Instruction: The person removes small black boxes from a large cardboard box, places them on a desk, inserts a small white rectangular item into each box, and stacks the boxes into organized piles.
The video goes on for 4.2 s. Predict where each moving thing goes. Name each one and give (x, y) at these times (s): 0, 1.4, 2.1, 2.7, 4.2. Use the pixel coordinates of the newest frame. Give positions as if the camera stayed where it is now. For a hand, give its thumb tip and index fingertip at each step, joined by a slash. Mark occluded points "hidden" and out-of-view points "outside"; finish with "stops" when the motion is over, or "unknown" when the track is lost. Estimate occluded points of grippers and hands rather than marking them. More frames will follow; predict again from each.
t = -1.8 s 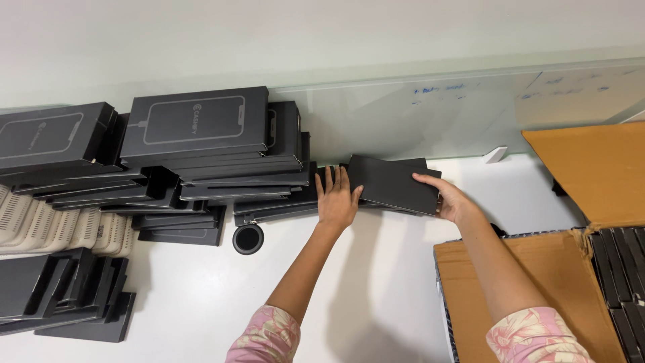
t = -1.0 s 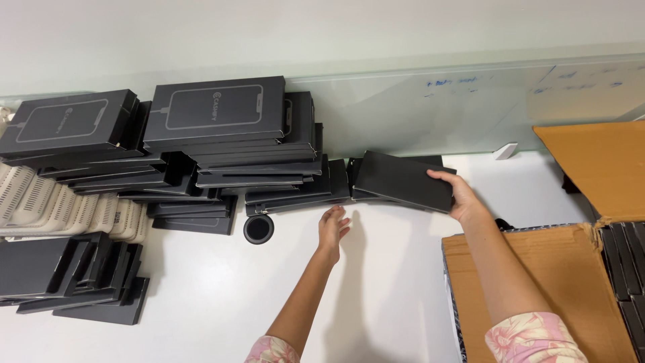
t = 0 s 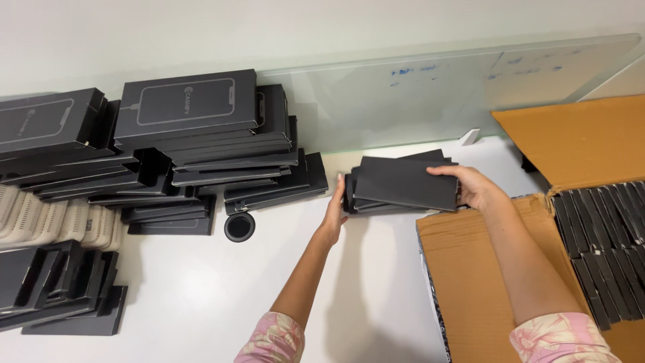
slim black box: (407, 183) (318, 245) (317, 253) (342, 307) outside
slim black box: (424, 155) (330, 223) (309, 250) stops
small stack of black boxes: (388, 207) (292, 284) (299, 310) stops
left hand: (341, 180)/(340, 181) (277, 262)/(259, 246) (277, 281)/(266, 264) (287, 331)/(282, 314) outside/(354, 361)
right hand: (431, 168)/(432, 175) (340, 234)/(346, 232) (366, 260)/(369, 251) (385, 317)/(382, 304) outside/(373, 360)

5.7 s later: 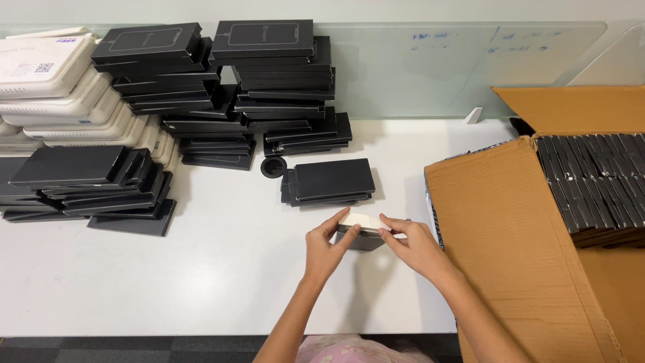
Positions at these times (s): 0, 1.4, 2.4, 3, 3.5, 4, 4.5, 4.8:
left hand: (358, 227)/(349, 208) (331, 224)/(341, 214) (333, 226)/(341, 213) (341, 230)/(342, 212) (364, 231)/(345, 209) (363, 230)/(345, 205) (356, 227)/(358, 223) (357, 229)/(360, 223)
right hand: (381, 233)/(381, 215) (374, 245)/(364, 233) (378, 239)/(368, 229) (402, 227)/(397, 218) (391, 232)/(391, 222) (391, 229)/(395, 207) (391, 232)/(387, 224) (388, 230)/(384, 223)

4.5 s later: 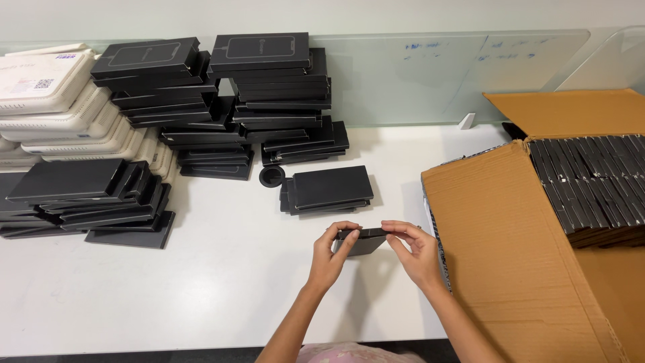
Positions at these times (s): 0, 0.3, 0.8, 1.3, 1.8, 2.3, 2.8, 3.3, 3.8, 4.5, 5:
slim black box: (363, 241) (361, 240) (364, 242) (369, 238) (529, 189) outside outside outside outside outside outside
left hand: (355, 232)/(356, 228) (356, 234)/(359, 228) (358, 242)/(360, 232) (360, 234)/(357, 217) (405, 205)/(397, 186) (539, 193)/(513, 168) (559, 198)/(532, 169) stops
right hand: (389, 236)/(385, 228) (387, 234)/(382, 227) (390, 240)/(383, 230) (385, 238)/(390, 230) (576, 209)/(598, 196) outside outside outside outside outside outside

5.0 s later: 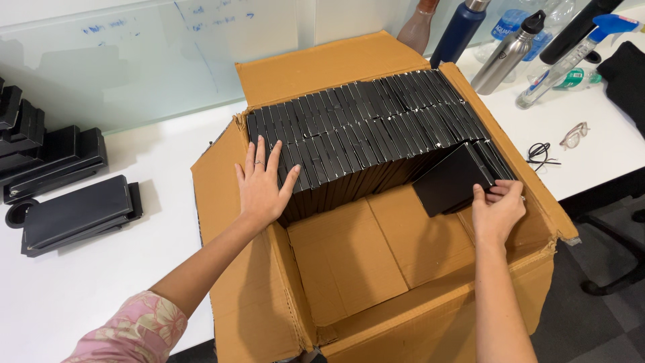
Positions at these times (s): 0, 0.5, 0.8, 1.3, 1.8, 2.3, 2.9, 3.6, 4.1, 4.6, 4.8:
slim black box: (453, 182) (458, 181) (457, 181) (454, 182) (445, 185) (395, 231) hidden hidden hidden hidden hidden
slim black box: (79, 211) (79, 211) (79, 211) (79, 211) (79, 211) (79, 211) (74, 224) (74, 222) (52, 271) (44, 297) (47, 299)
left hand: (297, 170)/(277, 142) (295, 171)/(276, 143) (295, 171)/(275, 143) (293, 169)/(273, 143) (222, 200)/(197, 181) outside (31, 237)/(9, 227) outside/(1, 224) (37, 274)/(42, 255) (43, 303)/(50, 283) (43, 305)/(49, 286)
right hand: (477, 187)/(496, 184) (482, 185)/(498, 185) (475, 185)/(505, 181) (480, 177)/(497, 187) (447, 177)/(464, 179) (183, 186)/(194, 160) (119, 200)/(142, 181) (136, 223)/(153, 207) (64, 276)/(67, 239) (59, 295)/(56, 278) (65, 296)/(64, 281)

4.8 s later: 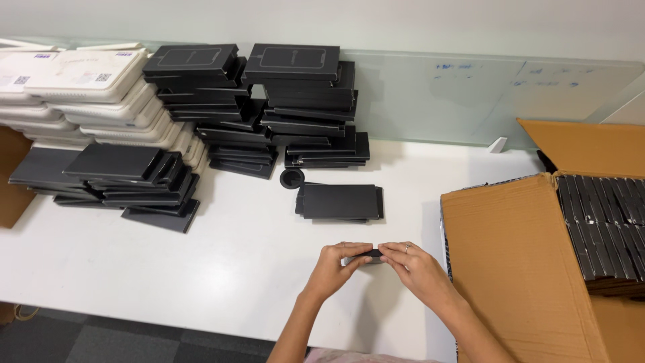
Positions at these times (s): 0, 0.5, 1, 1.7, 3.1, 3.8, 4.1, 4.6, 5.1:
left hand: (369, 260)/(371, 247) (367, 257)/(368, 247) (365, 241)/(360, 260) (362, 259)/(365, 243) (345, 258)/(359, 249) (338, 252)/(354, 245) (338, 251)/(354, 245) (335, 248)/(351, 242) (338, 246)/(354, 239)
right hand: (386, 260)/(381, 247) (385, 262)/(380, 246) (385, 253)/(389, 237) (382, 260)/(383, 245) (395, 254)/(380, 244) (397, 250)/(393, 234) (397, 250)/(391, 239) (394, 249)/(395, 246) (400, 259)/(374, 254)

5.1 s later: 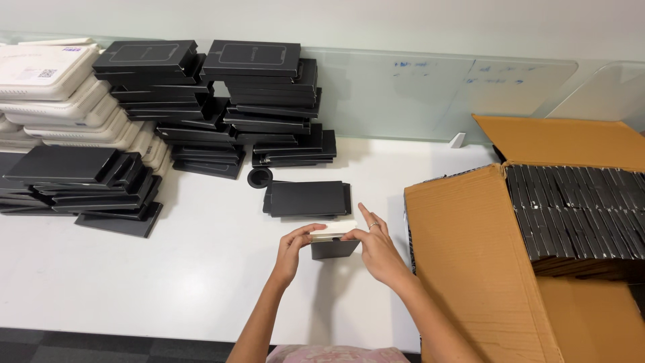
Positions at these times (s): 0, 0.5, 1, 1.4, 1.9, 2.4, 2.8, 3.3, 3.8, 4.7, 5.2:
left hand: (308, 237)/(324, 230) (309, 236)/(325, 229) (328, 228)/(326, 222) (332, 225)/(331, 220) (327, 218)/(326, 216) (325, 227)/(324, 225) (328, 232)/(324, 230) (329, 231)/(327, 230) (321, 222)/(317, 227) (325, 233)/(321, 226) (331, 233)/(321, 224)
right hand: (369, 247)/(344, 243) (372, 245)/(343, 239) (370, 237)/(349, 237) (368, 239)/(347, 235) (367, 241)/(342, 230) (368, 241)/(343, 231) (368, 243)/(343, 232) (368, 239)/(345, 231) (359, 234)/(336, 230) (366, 246)/(344, 238) (366, 245)/(343, 239)

